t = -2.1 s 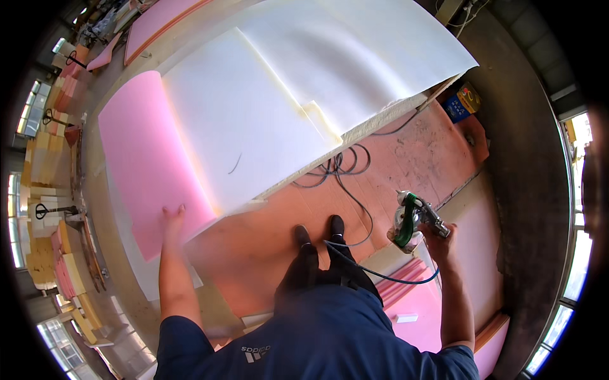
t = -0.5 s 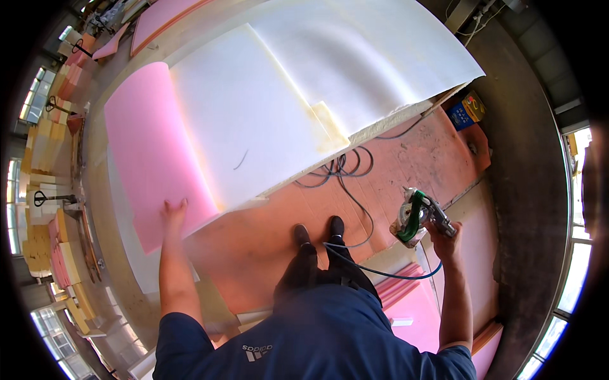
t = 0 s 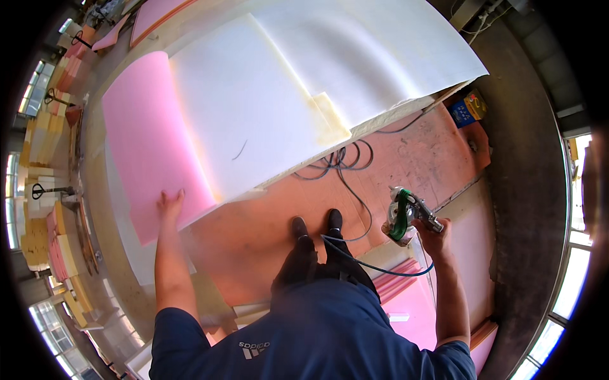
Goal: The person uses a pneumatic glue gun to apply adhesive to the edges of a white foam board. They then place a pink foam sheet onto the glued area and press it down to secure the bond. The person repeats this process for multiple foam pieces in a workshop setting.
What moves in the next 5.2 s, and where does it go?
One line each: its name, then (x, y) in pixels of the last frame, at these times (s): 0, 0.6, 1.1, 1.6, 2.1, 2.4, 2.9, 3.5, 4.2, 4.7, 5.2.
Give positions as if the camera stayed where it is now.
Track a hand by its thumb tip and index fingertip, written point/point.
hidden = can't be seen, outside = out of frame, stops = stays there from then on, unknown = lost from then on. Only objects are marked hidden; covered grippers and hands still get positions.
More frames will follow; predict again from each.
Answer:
pneumatic glue spray gun: (407, 215) (402, 214) (383, 215) (373, 207) (357, 158) (354, 156) (368, 158) (332, 177) (364, 169) (357, 178) (355, 183)
notched pink foam sheet: (153, 145) (160, 145) (166, 143) (172, 141) (167, 141) (167, 144) (154, 147) stops
right hand: (415, 223)/(417, 219) (410, 222)/(412, 217) (392, 224)/(393, 219) (382, 216)/(381, 205) (369, 166)/(371, 167) (367, 162)/(367, 162) (379, 161)/(378, 159) (345, 184)/(347, 178) (374, 179)/(376, 171) (367, 187)/(369, 185) (365, 194)/(367, 190)

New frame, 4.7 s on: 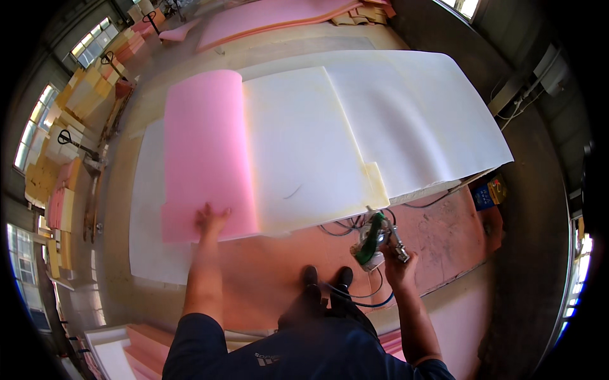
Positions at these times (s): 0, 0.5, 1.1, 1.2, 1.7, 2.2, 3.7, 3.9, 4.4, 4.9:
pneumatic glue spray gun: (377, 238) (373, 243) (402, 245) (399, 245) (365, 255) (391, 254) (404, 261) (405, 264) (375, 273) (448, 243)
right hand: (383, 248)/(385, 246) (379, 254)/(382, 250) (407, 249)/(409, 247) (406, 251)/(407, 247) (371, 262)/(374, 258) (395, 264)/(397, 262) (407, 272)/(410, 269) (408, 274)/(411, 270) (376, 284)/(380, 279) (457, 249)/(458, 248)

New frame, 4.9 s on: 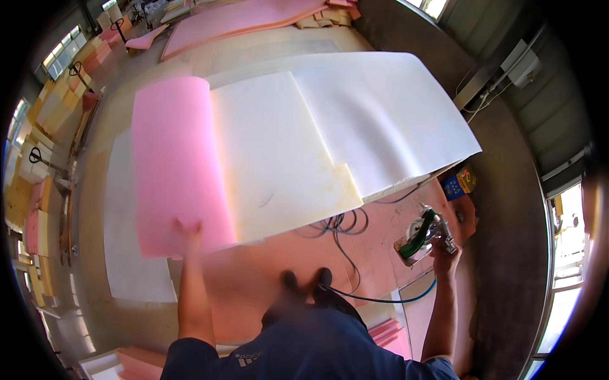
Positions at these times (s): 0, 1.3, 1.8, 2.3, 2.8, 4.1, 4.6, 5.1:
pneumatic glue spray gun: (423, 236) (460, 97) (449, 176) stops
notched pink foam sheet: (181, 166) (203, 153) (245, 146) (235, 152) (258, 175) stops
left hand: (199, 224)/(175, 219) (173, 234)/(159, 242) (225, 208)/(204, 218) (279, 204)/(267, 211) (315, 213)/(302, 219) (352, 191)/(337, 207) (361, 193)/(345, 212) (361, 194)/(345, 212)
right hand: (433, 240)/(434, 239) (441, 133)/(442, 133) (426, 145)/(429, 151) (298, 74)/(293, 96) (288, 93)/(287, 93) (289, 88)/(287, 85) (291, 91)/(290, 90) (292, 93)/(291, 91)

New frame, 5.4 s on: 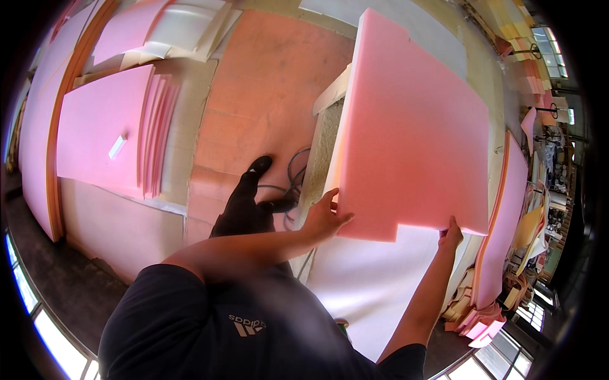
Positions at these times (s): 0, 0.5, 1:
left hand: (353, 216)/(336, 191) (344, 217)/(330, 207) (336, 214)/(324, 214)

